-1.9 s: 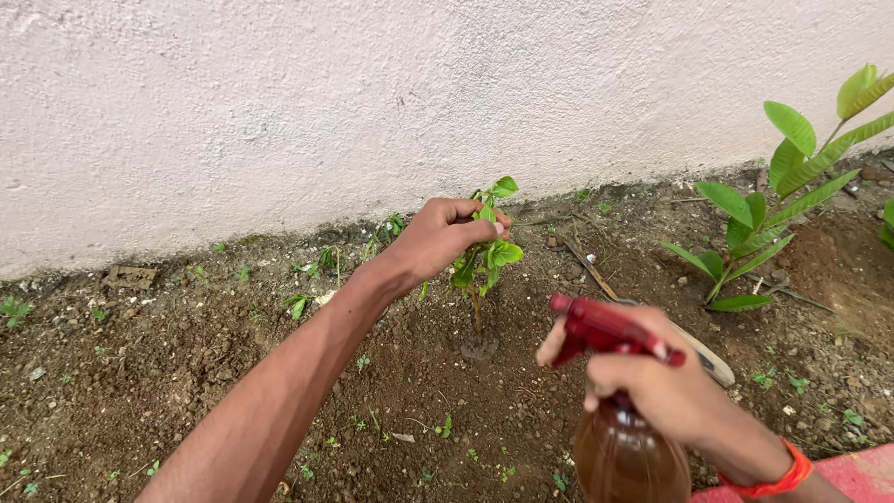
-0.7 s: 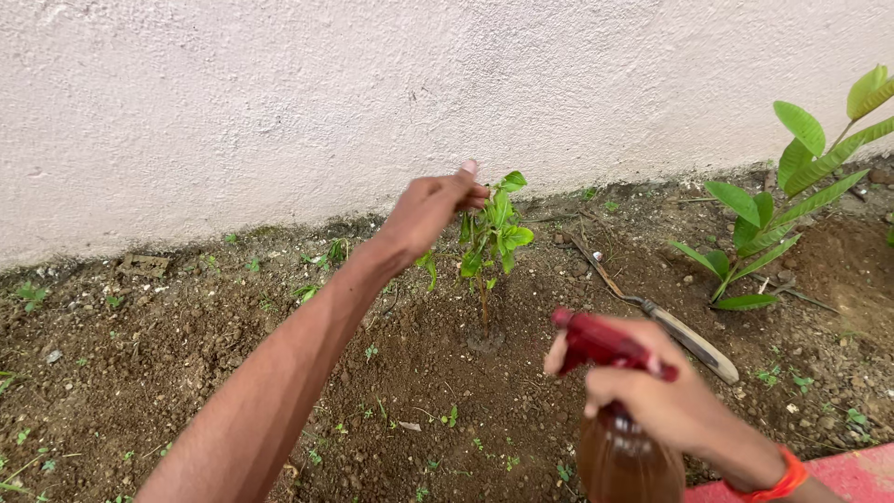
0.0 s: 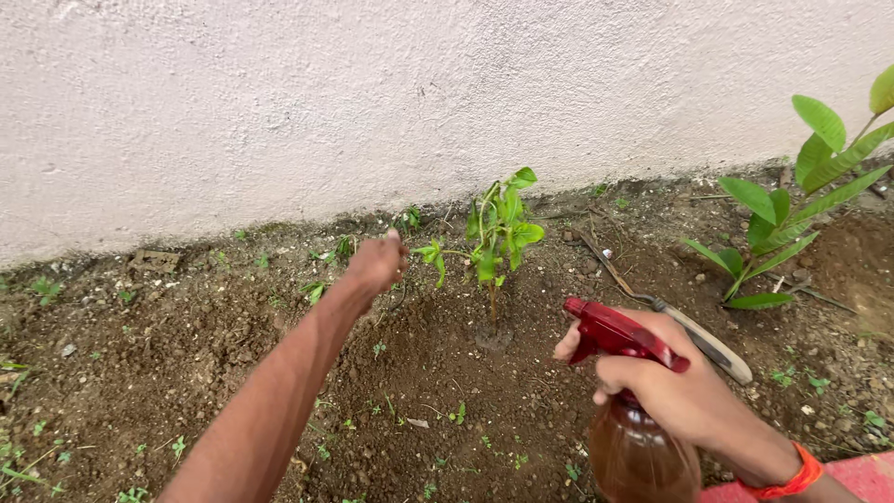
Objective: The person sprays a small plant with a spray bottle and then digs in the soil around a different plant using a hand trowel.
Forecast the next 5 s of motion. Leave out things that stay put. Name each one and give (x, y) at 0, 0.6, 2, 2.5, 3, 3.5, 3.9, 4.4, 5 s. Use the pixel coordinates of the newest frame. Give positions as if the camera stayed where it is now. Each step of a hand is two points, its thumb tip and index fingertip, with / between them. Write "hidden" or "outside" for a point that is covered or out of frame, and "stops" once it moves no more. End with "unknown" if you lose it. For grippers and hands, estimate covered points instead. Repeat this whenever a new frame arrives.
amber spray bottle with red trigger: (634, 419) (612, 443) (622, 459) (650, 442) (606, 421) (522, 359) (494, 350) (292, 345) outside
rusty hand trowel with wooden handle: (659, 305) (659, 305) (659, 305) (659, 305) (659, 305) (659, 305) (659, 305) (661, 312) (699, 266)
left hand: (396, 236)/(409, 254) (449, 308)/(448, 305) (427, 314)/(429, 300) (429, 322)/(437, 319) (471, 393)/(475, 351) (545, 377)/(514, 296) (515, 341)/(477, 315) (292, 314)/(258, 285) outside
right hand: (604, 371)/(569, 353) (576, 394)/(545, 377) (577, 417)/(550, 407) (583, 395)/(571, 393) (555, 371)/(536, 364) (501, 342)/(513, 289) (474, 353)/(486, 296) (670, 336)/(689, 316) (705, 307)/(718, 294)

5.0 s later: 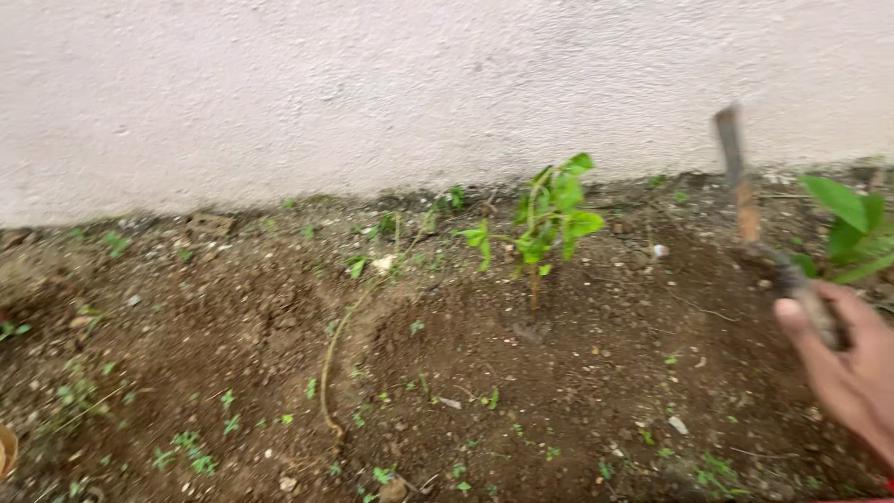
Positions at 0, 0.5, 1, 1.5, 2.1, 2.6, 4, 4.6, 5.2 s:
amber spray bottle with red trigger: (6, 450) outside outside outside outside outside outside hidden hidden
rusty hand trowel with wooden handle: (775, 263) (488, 342) (469, 361) (470, 360) (459, 366) (459, 366) (306, 266) (272, 280) (223, 298)
thin wilted flower stem with roots: (349, 313) (349, 313) (349, 313) (349, 313) (349, 313) (349, 313) (354, 326) (390, 358) (352, 355)
left hand: (81, 302)/(24, 296) outside outside outside outside outside (349, 370)/(334, 377) (385, 410)/(372, 416) (360, 414)/(349, 429)
right hand: (779, 308)/(796, 294) (512, 376)/(514, 355) (500, 390)/(504, 372) (512, 397)/(506, 365) (496, 396)/(489, 363) (503, 393)/(501, 368) (267, 189)/(299, 213) (292, 142)/(317, 207) (296, 220)/(308, 279)

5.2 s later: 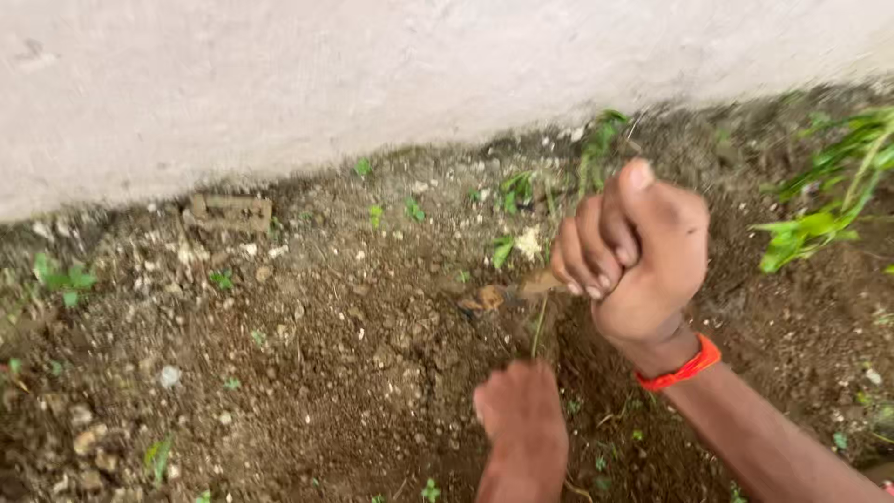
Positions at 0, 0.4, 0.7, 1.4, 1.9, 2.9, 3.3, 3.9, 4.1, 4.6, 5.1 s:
rusty hand trowel with wooden handle: (542, 284) (512, 297) (558, 236) (623, 149) (527, 190) (536, 258) (561, 290) (468, 248) (449, 234) (495, 302) (489, 312)
thin wilted flower stem with roots: (538, 335) (541, 360) (519, 354) (326, 207) (333, 162) (354, 160) stops
left hand: (531, 401)/(521, 416) (520, 434)/(507, 418) (452, 445)/(431, 446) (320, 274)/(311, 294) (373, 222)/(344, 241) (416, 308)/(464, 273) (466, 339)/(481, 319) (450, 294)/(454, 289) (446, 280)/(454, 280) (449, 284)/(464, 272) (459, 279)/(461, 279)
right hand: (650, 177)/(624, 265) (591, 216)/(578, 280) (600, 173)/(590, 227) (751, 35)/(733, 103) (574, 100)/(570, 152) (546, 218)/(555, 264) (596, 214)/(611, 273) (435, 193)/(465, 236) (431, 181)/(442, 224) (514, 267)/(525, 318) (482, 299)/(510, 335)

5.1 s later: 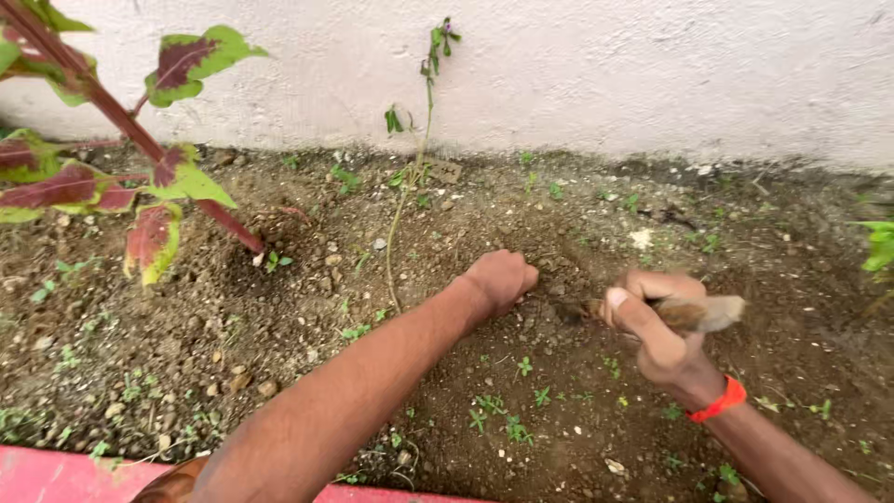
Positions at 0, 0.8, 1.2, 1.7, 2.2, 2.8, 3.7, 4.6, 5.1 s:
rusty hand trowel with wooden handle: (629, 312) (650, 269) (677, 275) (658, 253) (639, 246) (597, 257) (636, 228) (657, 268) (657, 280)
left hand: (516, 285)/(516, 285) (512, 279)/(531, 250) (529, 278)/(525, 276) (501, 259)/(504, 256) (489, 251)/(486, 257) (483, 247)/(482, 251) (481, 238)/(488, 250) (478, 255)/(487, 244) (478, 250)/(486, 241)
right hand: (626, 299)/(649, 331) (676, 210)/(682, 240) (792, 211)/(758, 271) (758, 194)/(728, 246) (700, 205)/(696, 250) (611, 220)/(614, 259) (671, 177)/(670, 223) (690, 231)/(689, 275) (671, 260)/(674, 296)

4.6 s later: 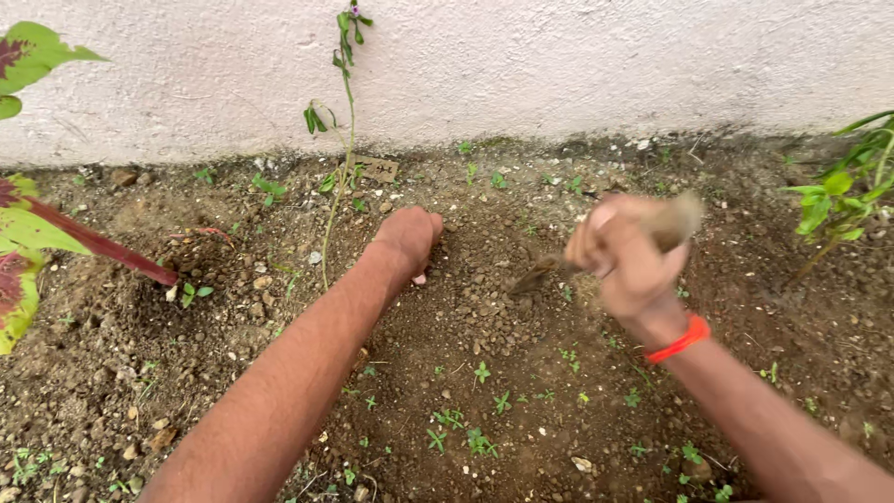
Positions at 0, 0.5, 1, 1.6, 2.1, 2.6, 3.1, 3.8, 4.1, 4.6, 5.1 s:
rusty hand trowel with wooden handle: (584, 258) (585, 271) (606, 268) (601, 288) (579, 218) (497, 158) (441, 150) (435, 140) (433, 137) (430, 141) (441, 141)
left hand: (418, 256)/(426, 242) (417, 250)/(425, 240) (414, 244)/(423, 243) (419, 256)/(421, 243) (434, 256)/(443, 232) (502, 174)/(509, 167) (466, 174)/(452, 172) (455, 167)/(448, 167) (454, 166)/(444, 166) (449, 163)/(437, 164) (453, 167)/(446, 163)
right hand: (611, 217)/(616, 262) (595, 249)/(603, 285) (623, 244)/(627, 285) (628, 284)/(632, 320) (587, 142)/(604, 187) (508, 204)/(520, 164) (470, 326)/(477, 296) (529, 274)/(534, 255) (532, 327)/(535, 312) (437, 352)/(432, 322) (550, 379)/(566, 367)

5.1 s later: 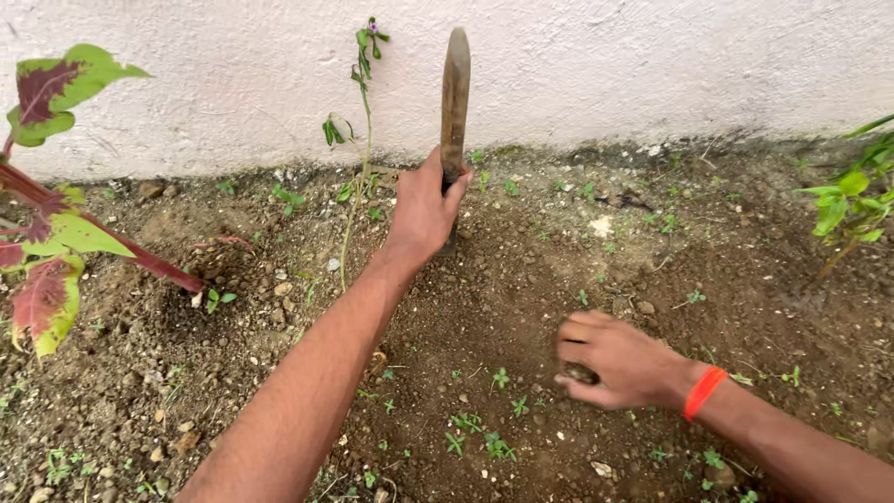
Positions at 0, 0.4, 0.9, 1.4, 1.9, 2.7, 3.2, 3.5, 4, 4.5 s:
rusty hand trowel with wooden handle: (453, 151) (466, 156) (490, 169) (568, 196) (614, 199) (563, 230) (576, 209) (584, 211) (547, 218) (540, 255)
left hand: (465, 175)/(458, 171) (475, 178)/(468, 168) (489, 190)/(484, 182) (554, 215)/(561, 221) (480, 276)/(481, 224) (439, 301)/(447, 266) (443, 285)/(443, 272) (458, 260)/(452, 274) (442, 275)/(445, 266) (445, 284)/(454, 264)
right hand: (561, 383)/(577, 370) (518, 385)/(513, 356) (608, 328)/(622, 309) (612, 206)/(618, 151) (692, 51)/(679, 134) (550, 188)/(559, 236) (600, 159)/(590, 202) (586, 167)/(591, 216) (544, 186)/(554, 199) (551, 219)/(558, 263)

